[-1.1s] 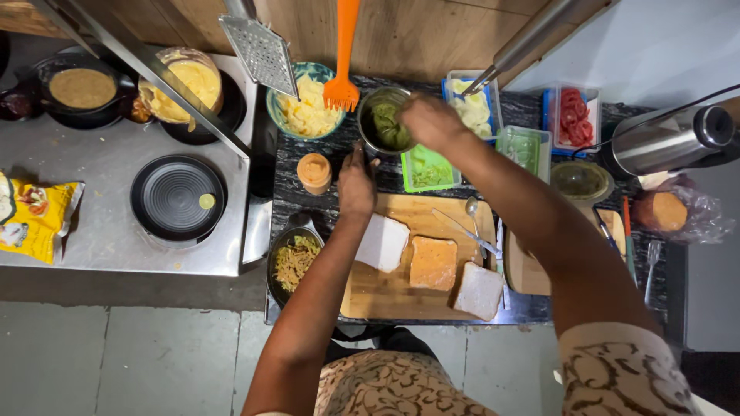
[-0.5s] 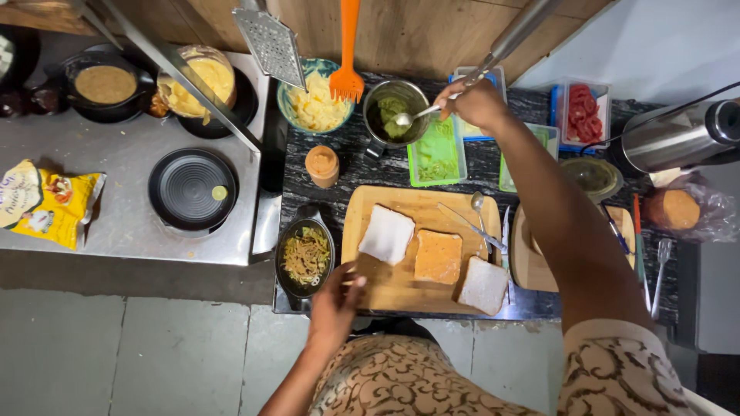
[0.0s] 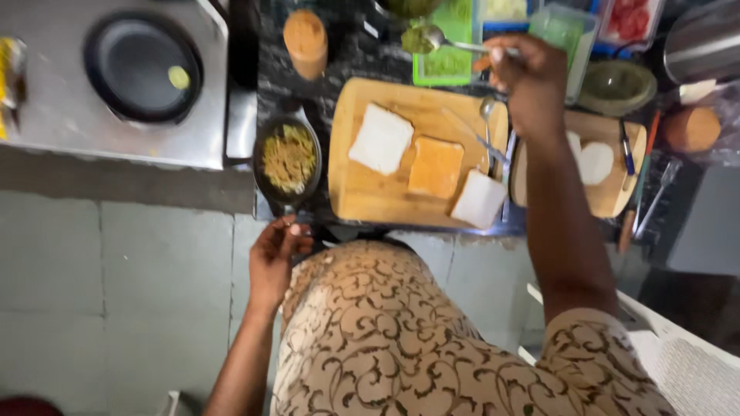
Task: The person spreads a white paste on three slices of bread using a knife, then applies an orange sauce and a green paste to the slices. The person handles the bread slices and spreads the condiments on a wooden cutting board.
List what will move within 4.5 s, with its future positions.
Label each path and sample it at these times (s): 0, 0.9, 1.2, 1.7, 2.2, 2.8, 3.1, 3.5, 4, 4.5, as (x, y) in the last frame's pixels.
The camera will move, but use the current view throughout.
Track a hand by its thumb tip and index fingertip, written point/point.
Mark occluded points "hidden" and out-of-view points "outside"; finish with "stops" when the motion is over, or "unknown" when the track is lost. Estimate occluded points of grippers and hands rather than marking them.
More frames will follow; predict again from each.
white bread slice: (380, 139) (380, 139) (396, 150) (404, 159) (407, 152) (462, 150) (524, 175) (488, 186) (451, 263) (448, 223)
steel butter knife: (478, 138) (478, 138) (478, 138) (494, 154) (503, 151) (522, 199) (534, 245) (548, 234) (516, 270) (532, 238)
left hand: (294, 231)/(295, 221) (368, 135)/(355, 127) (385, 119)/(352, 119) (389, 110)/(378, 148) (361, 105)/(403, 124) (398, 117)/(467, 92) (482, 157)/(508, 102) (438, 130)/(510, 138) (415, 145)/(482, 229) (372, 133)/(467, 181)
right hand: (492, 51)/(487, 49) (490, 21)/(483, 24) (552, 162)/(554, 154) (498, 175)/(510, 163) (498, 180)/(496, 173) (490, 231)/(483, 206) (485, 246)/(505, 214) (511, 261)/(515, 228) (581, 223)/(542, 216) (552, 236)/(546, 218)

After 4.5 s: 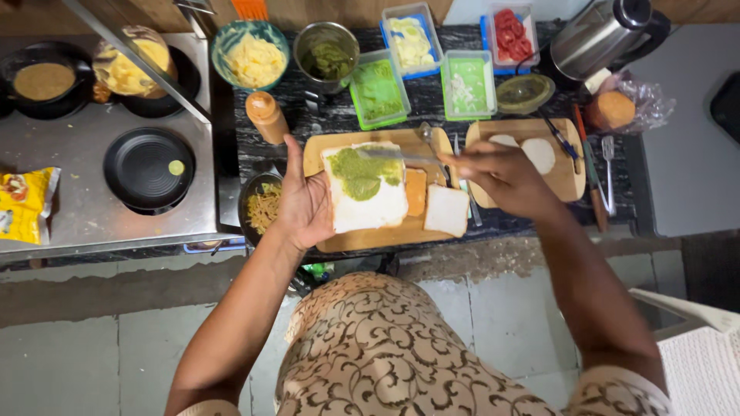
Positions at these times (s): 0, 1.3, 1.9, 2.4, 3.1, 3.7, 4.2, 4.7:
white bread slice: (365, 187) (368, 149) (372, 183) (357, 192) (343, 159) (371, 145) (378, 147) (358, 203)
steel butter knife: (405, 157) (408, 169) (404, 155) (415, 153) (381, 184) (370, 164) (399, 160) (398, 174)
left hand: (284, 138)/(371, 155) (284, 142)/(369, 123) (288, 144)/(376, 153) (263, 147)/(358, 157) (245, 153)/(335, 132) (323, 142)/(351, 117) (330, 141)/(361, 115) (273, 144)/(366, 161)
right hand: (462, 179)/(446, 164) (415, 199)/(409, 177) (446, 175)/(435, 160) (466, 163)/(449, 148) (425, 203)/(412, 190) (397, 211)/(389, 181) (414, 196)/(411, 171) (448, 185)/(436, 174)

